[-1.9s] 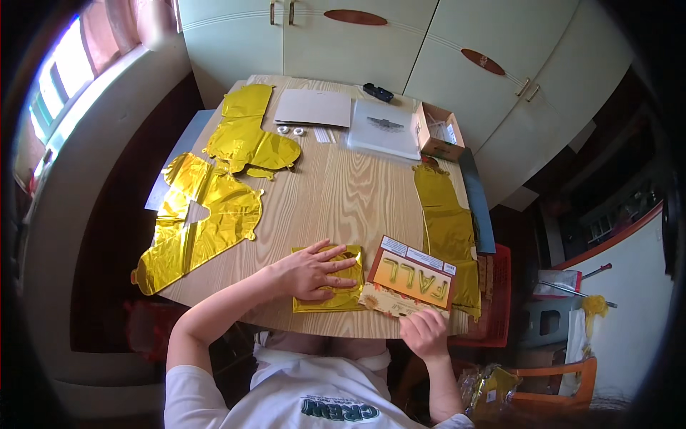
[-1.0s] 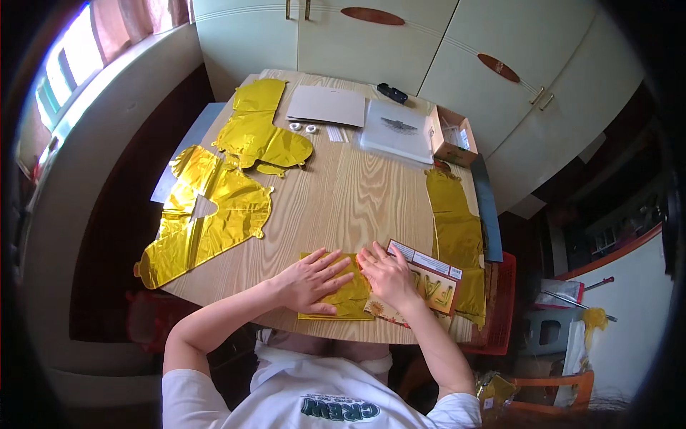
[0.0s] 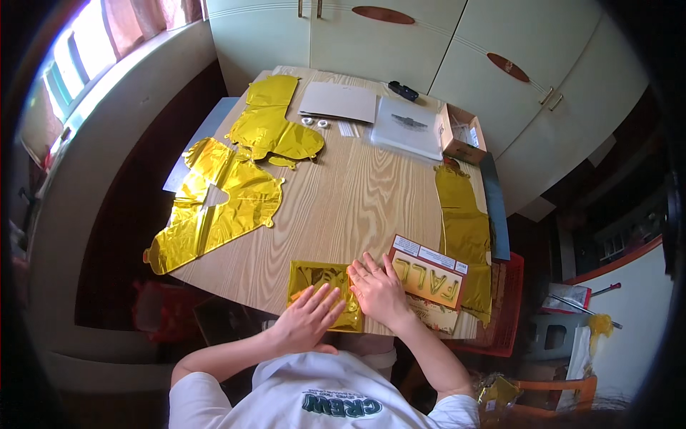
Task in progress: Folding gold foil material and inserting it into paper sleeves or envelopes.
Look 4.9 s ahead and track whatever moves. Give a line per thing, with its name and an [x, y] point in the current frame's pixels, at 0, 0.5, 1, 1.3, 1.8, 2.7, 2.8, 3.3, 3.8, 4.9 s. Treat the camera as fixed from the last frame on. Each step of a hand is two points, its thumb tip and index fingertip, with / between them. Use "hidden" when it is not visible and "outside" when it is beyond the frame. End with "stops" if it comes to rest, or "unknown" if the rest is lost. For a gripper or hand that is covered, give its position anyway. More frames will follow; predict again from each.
folded gold foil balloon: [325, 296] [327, 300] [280, 281] [307, 279] [351, 286] [357, 282] [357, 282] [358, 280] [356, 279] [314, 297]
FALL printed backing card: [421, 283] [419, 290] [413, 271] [361, 280] [360, 287] [362, 284] [362, 284] [362, 284] [360, 284] [323, 295]
left hand: [335, 343]/[340, 298] [305, 328]/[323, 306] [245, 275]/[267, 270] [281, 271]/[302, 272] [328, 275]/[343, 281] [322, 276]/[321, 247] [332, 290]/[336, 259] [348, 314]/[352, 264] [332, 313]/[352, 260] [293, 335]/[300, 337]
right hand: [352, 288]/[352, 267] [396, 346]/[408, 305] [437, 288]/[458, 261] [382, 278]/[401, 253] [366, 291]/[376, 261] [369, 291]/[382, 259] unknown

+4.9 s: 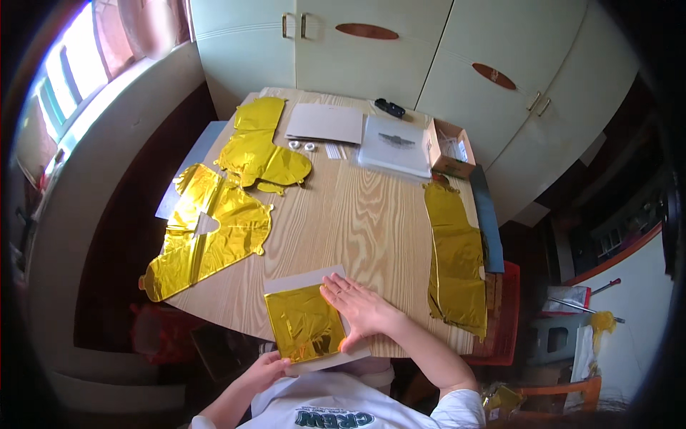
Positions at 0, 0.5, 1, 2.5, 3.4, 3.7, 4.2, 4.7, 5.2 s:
folded gold foil balloon: [307, 322] [307, 325] [306, 333] [312, 331] [315, 323] [313, 321] [310, 322] [306, 323] [303, 343]
FALL printed backing card: [316, 319] [316, 322] [313, 326] [322, 327] [320, 317] [319, 314] [317, 315] [316, 316] [310, 335]
clear plastic sleeve: [396, 145] [396, 145] [392, 144] [377, 249] [368, 275] [364, 273] [354, 282] [339, 288] [323, 304]
left hand: [289, 359]/[296, 360] [292, 352]/[300, 348] [293, 353]/[299, 348] [299, 355]/[305, 344] [312, 345]/[318, 338] [317, 344]/[322, 337] [319, 344]/[323, 337] [315, 349]/[319, 339] [298, 369]/[305, 362]
right hand: [344, 349]/[325, 286] [355, 225]/[362, 194] [382, 161]/[391, 150] [371, 270]/[373, 273] [347, 294]/[353, 291] [346, 296]/[348, 297] [338, 298]/[340, 299] [330, 307]/[332, 310] [315, 330]/[318, 331]

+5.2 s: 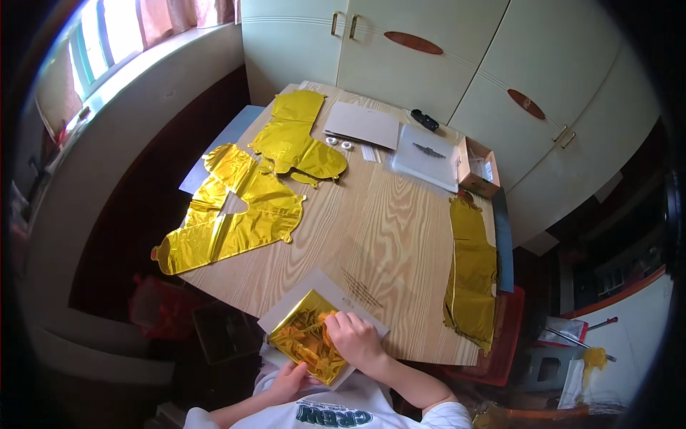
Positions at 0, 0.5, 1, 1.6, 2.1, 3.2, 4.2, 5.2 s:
folded gold foil balloon: [314, 337] [324, 326] [329, 320] [332, 313] [327, 312] [337, 302] [345, 291] [345, 288]
FALL printed backing card: [323, 329] [330, 319] [332, 314] [331, 305] [328, 306] [340, 298] [345, 286] [345, 284]
clear plastic sleeve: [352, 298] [355, 296] [350, 289] [334, 302] [329, 303] [340, 299] [345, 287] [345, 285]
left hand: [305, 361]/[313, 356] [299, 350]/[309, 350] [307, 347]/[314, 347] [317, 352]/[322, 351] [315, 351]/[319, 352] [324, 354]/[330, 352] [300, 315]/[309, 302] [313, 316]/[319, 304]
right hand: [333, 325]/[336, 326] [338, 325]/[339, 324] [332, 310]/[333, 311] [322, 333]/[322, 329] [315, 347]/[309, 329] [326, 337]/[328, 317] [353, 331]/[352, 316] [351, 324]/[347, 311]

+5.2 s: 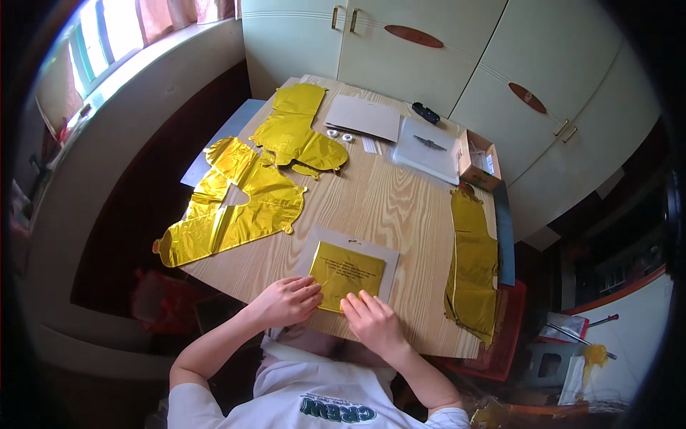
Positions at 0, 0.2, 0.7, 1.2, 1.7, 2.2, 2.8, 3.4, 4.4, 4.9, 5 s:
folded gold foil balloon: [346, 279] [347, 277] [351, 265] [341, 267] [349, 275] [349, 283] [339, 270] stops
FALL printed backing card: [346, 275] [347, 272] [351, 261] [349, 265] [355, 279] [352, 297] [338, 267] stops
clear plastic sleeve: [346, 276] [347, 274] [351, 263] [349, 267] [355, 279] [351, 294] [338, 269] stops
small white ribbon roll: [347, 137] [347, 137] [347, 137] [348, 143] [343, 216] [328, 279] hidden hidden hidden hidden hidden
white plastic straw: hidden hidden hidden hidden hidden hidden hidden [377, 153] [378, 330] [379, 311] [379, 303]
left hand: [314, 307]/[320, 295] [315, 306]/[322, 294] [312, 276]/[320, 266] [302, 264]/[301, 260] [306, 270]/[305, 269] [312, 279]/[311, 276] [306, 289]/[313, 275] [333, 299]/[332, 274] [344, 307]/[356, 261] unknown
right hand: [352, 315]/[348, 302] [350, 312]/[348, 303] [364, 263]/[361, 254] [346, 148]/[348, 146] [357, 223]/[352, 219] [361, 287]/[352, 280] [369, 192]/[359, 189] [376, 157]/[384, 154] [380, 346]/[384, 348] [375, 329]/[379, 331] [373, 323]/[377, 321]

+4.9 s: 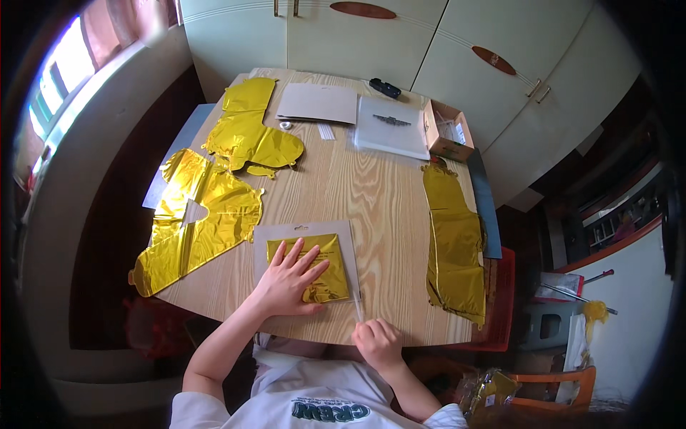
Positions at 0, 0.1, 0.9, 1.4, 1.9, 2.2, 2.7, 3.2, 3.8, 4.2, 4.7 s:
folded gold foil balloon: [309, 269] [309, 269] [309, 269] [309, 269] [309, 269] [310, 272] [334, 267] stops
FALL printed backing card: [307, 265] [307, 265] [307, 265] [307, 265] [307, 265] [307, 267] [330, 262] stops
clear plastic sleeve: [307, 267] [307, 267] [307, 267] [307, 267] [307, 267] [307, 269] [330, 264] stops
white plastic straw: [358, 309] [357, 300] [352, 280] [355, 276] [356, 276] [356, 276] [376, 272] stops
thin adhesive liner strip: hidden hidden hidden hidden hidden hidden hidden hidden [324, 313] [329, 320] [445, 320]
right hand: [358, 327]/[362, 329] [355, 321]/[359, 319] [349, 315]/[350, 295] [348, 314]/[349, 293] [353, 312]/[351, 287] [352, 307]/[351, 285] [372, 298]/[372, 280] [296, 324]/[297, 314] [289, 318]/[294, 315] [307, 329]/[312, 326] [504, 330]/[498, 328]

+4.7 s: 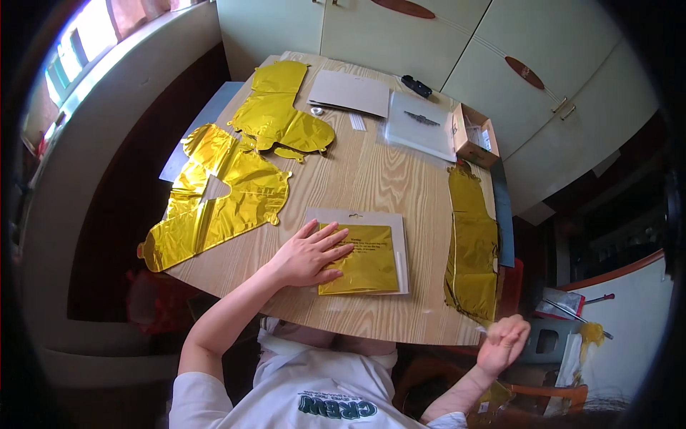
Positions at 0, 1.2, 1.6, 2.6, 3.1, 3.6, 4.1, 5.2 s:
folded gold foil balloon: [357, 258] [351, 271] [363, 291] [357, 294] stops
FALL printed backing card: [355, 253] [351, 267] [360, 286] stops
clear plastic sleeve: [355, 255] [351, 269] [360, 288] [357, 291] [357, 291] [358, 289] stops
white plastic straw: [401, 271] [392, 291] [407, 306] [396, 317] [396, 317] [396, 316] [396, 316] [396, 311]
left hand: [339, 274]/[351, 244] [315, 308]/[322, 291] [307, 346]/[312, 311] [304, 327]/[312, 320] [300, 320]/[302, 319] [302, 312]/[303, 316] [303, 315]/[306, 303] unknown
right hand: [517, 335]/[510, 333] [359, 341]/[356, 327] [376, 360]/[376, 343] [395, 348]/[401, 334] [399, 336]/[402, 340] [399, 331]/[403, 340] [404, 333]/[400, 325] [395, 341]/[386, 327]

